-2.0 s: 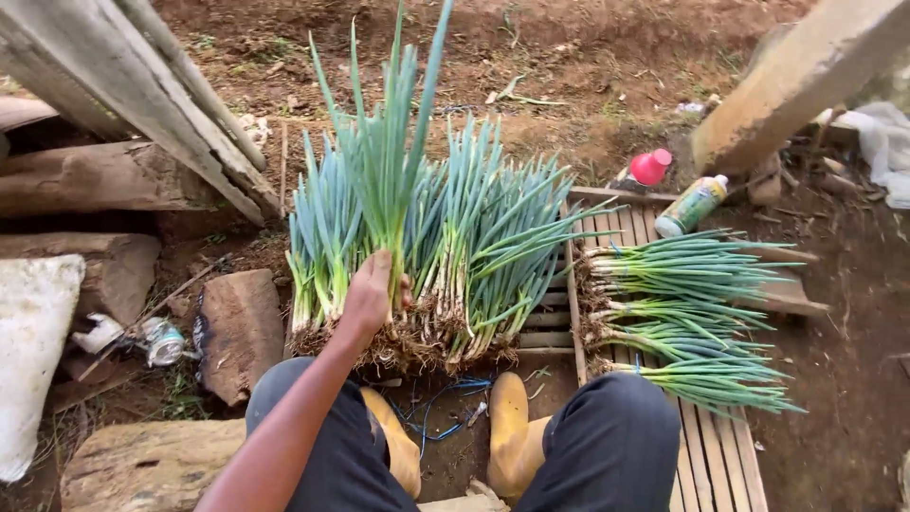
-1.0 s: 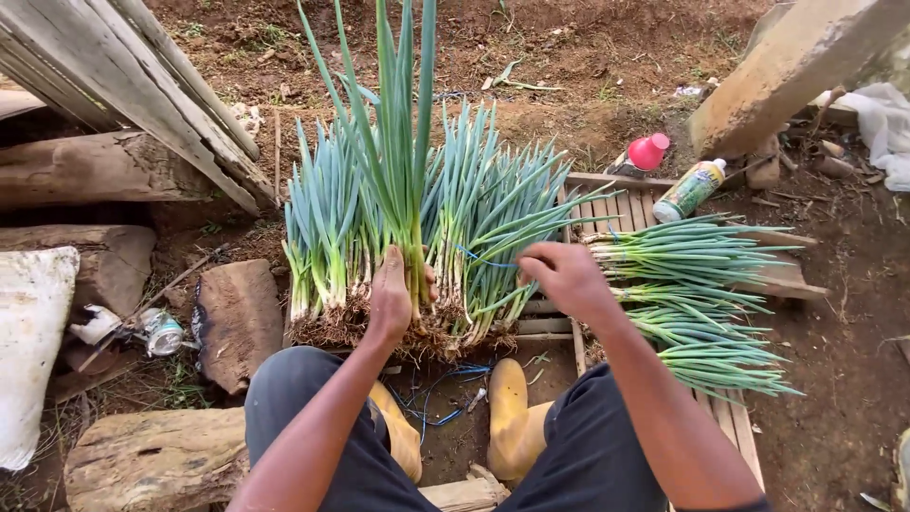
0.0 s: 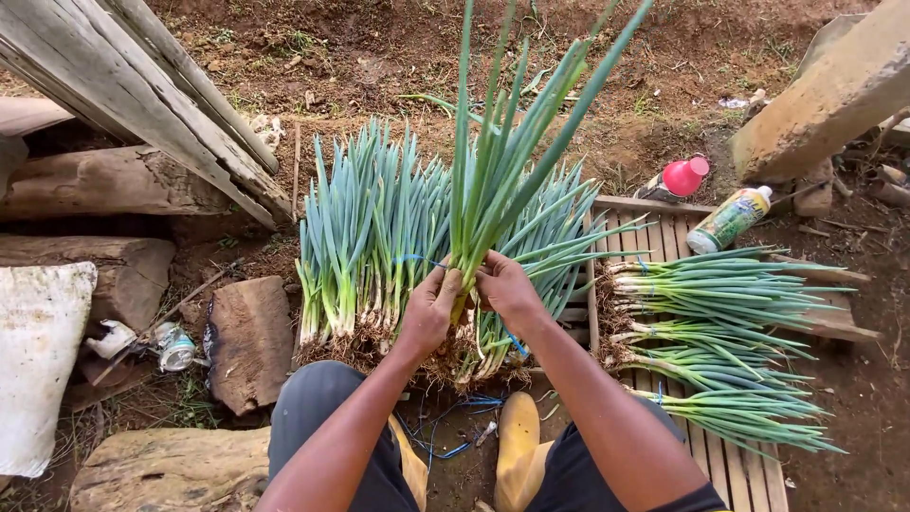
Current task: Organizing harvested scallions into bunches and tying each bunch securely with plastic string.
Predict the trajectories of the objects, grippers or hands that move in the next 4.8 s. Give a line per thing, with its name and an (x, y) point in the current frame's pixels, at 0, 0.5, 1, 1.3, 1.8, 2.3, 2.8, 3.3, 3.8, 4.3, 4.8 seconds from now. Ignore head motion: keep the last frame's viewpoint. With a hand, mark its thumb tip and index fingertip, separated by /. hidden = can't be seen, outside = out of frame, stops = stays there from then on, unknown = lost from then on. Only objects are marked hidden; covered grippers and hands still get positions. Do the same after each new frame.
bunch of scallions: (479, 213) (480, 215) (569, 260) (583, 270) (500, 225) (532, 252) (488, 216) (453, 210) (379, 197) (353, 203) (384, 208)
blue plastic string: (469, 277) (437, 268) (458, 295) (465, 298) (451, 295) (464, 311) (473, 293) (475, 274) (487, 258) (627, 239) (585, 273)
left hand: (458, 271)/(465, 257) (449, 268)/(443, 256) (476, 307)/(468, 301) (483, 307)/(469, 317) (454, 281)/(461, 318) (466, 302)/(473, 334) (447, 284)/(459, 304) (428, 271)/(444, 276) (415, 266)/(418, 248) (407, 262)/(401, 263) (423, 279)/(414, 278)
right hand: (466, 269)/(462, 260) (462, 295)/(450, 290) (470, 282)/(473, 278) (482, 250)/(476, 227) (466, 291)/(450, 295) (478, 282)/(464, 284) (490, 271)/(485, 274) (480, 278)/(475, 277) (535, 255)/(528, 255) (655, 236)/(650, 236) (569, 277)/(570, 280)

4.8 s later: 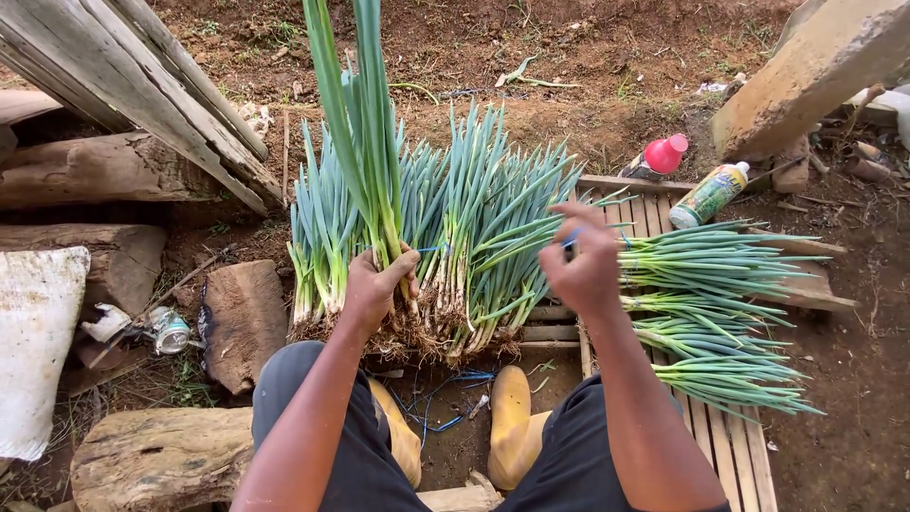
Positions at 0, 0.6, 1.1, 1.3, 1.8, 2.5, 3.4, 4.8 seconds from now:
bunch of scallions: (375, 185) (364, 190) (374, 186) (379, 184) (420, 189) (482, 212) (457, 198) (453, 209)
blue plastic string: hidden hidden (437, 392) (472, 275) (461, 266) (423, 237) (396, 247) (430, 260)
left hand: (414, 253)/(406, 254) (406, 255)/(398, 255) (413, 255)/(407, 256) (415, 255)/(408, 256) (444, 275)/(435, 276) (435, 260)/(449, 249) (428, 253)/(435, 235) (424, 262)/(427, 262)
right hand: (554, 246)/(555, 249) (429, 425)/(432, 426) (443, 376)/(452, 378) (467, 294)/(471, 295) (500, 226)/(489, 224) (459, 266)/(455, 263) (455, 265)/(453, 271) (442, 267)/(442, 256)

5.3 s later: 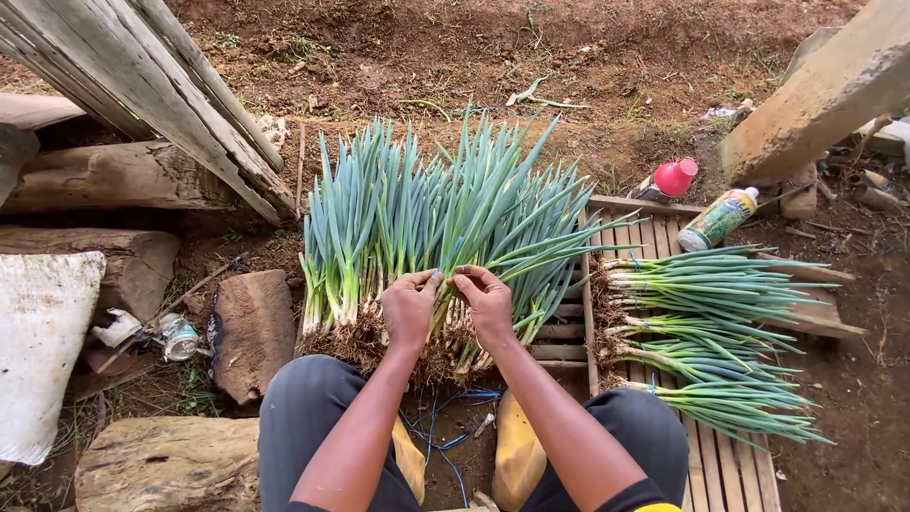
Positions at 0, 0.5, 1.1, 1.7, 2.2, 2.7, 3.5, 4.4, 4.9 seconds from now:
bunch of scallions: (469, 232) (481, 241) (478, 247) (478, 247) (478, 249) (481, 251) (477, 252) (473, 260) (475, 266)
blue plastic string: (442, 277) (441, 280) (451, 291) (458, 294) (462, 294) (467, 298) (467, 293) (465, 307) (467, 319)
left hand: (435, 276)/(435, 273) (441, 285)/(445, 282) (443, 291)/(445, 289) (456, 292)/(457, 290) (458, 294)/(457, 292) (463, 306)/(454, 311) (464, 292)/(461, 297) (464, 301)/(454, 308) (465, 313)/(454, 319)
right hand: (457, 278)/(458, 268) (459, 280)/(467, 270) (461, 285)/(461, 282) (463, 297)/(460, 290) (466, 305)/(468, 287) (471, 298)/(473, 290) (469, 297)/(469, 295) (480, 305)/(477, 303) (484, 319)/(479, 320)

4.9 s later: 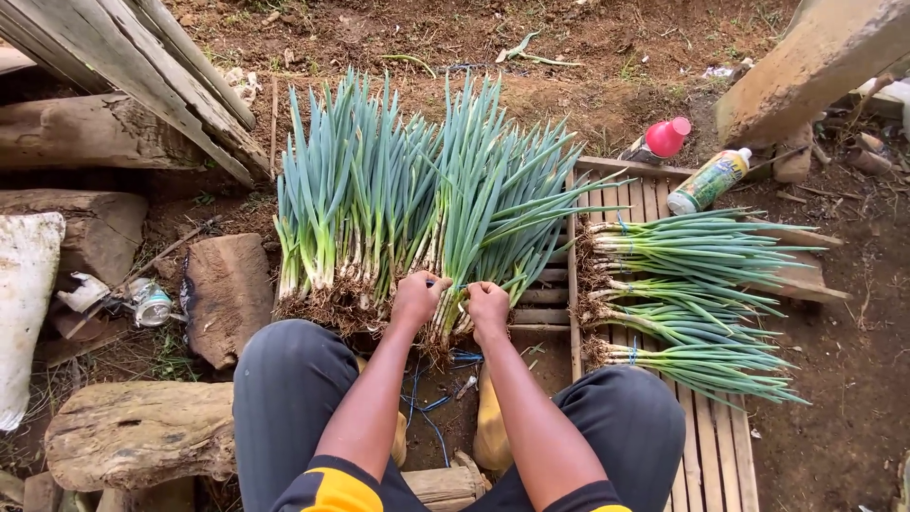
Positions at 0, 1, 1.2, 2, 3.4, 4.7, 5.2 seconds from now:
blue plastic string: (455, 289) (451, 279) (442, 263) (433, 276) (436, 273) (441, 276) hidden
left hand: (452, 282)/(442, 289) (438, 281)/(441, 289) (420, 258)/(428, 266) (418, 263)/(418, 274) (427, 263)/(427, 262) (443, 264)/(442, 258) (442, 266)/(431, 254)
right hand: (472, 289)/(467, 289) (473, 279)/(469, 275) (464, 261)/(466, 259) (446, 270)/(450, 270) (447, 271)/(449, 267) (441, 280)/(438, 277) (443, 279)/(440, 276)

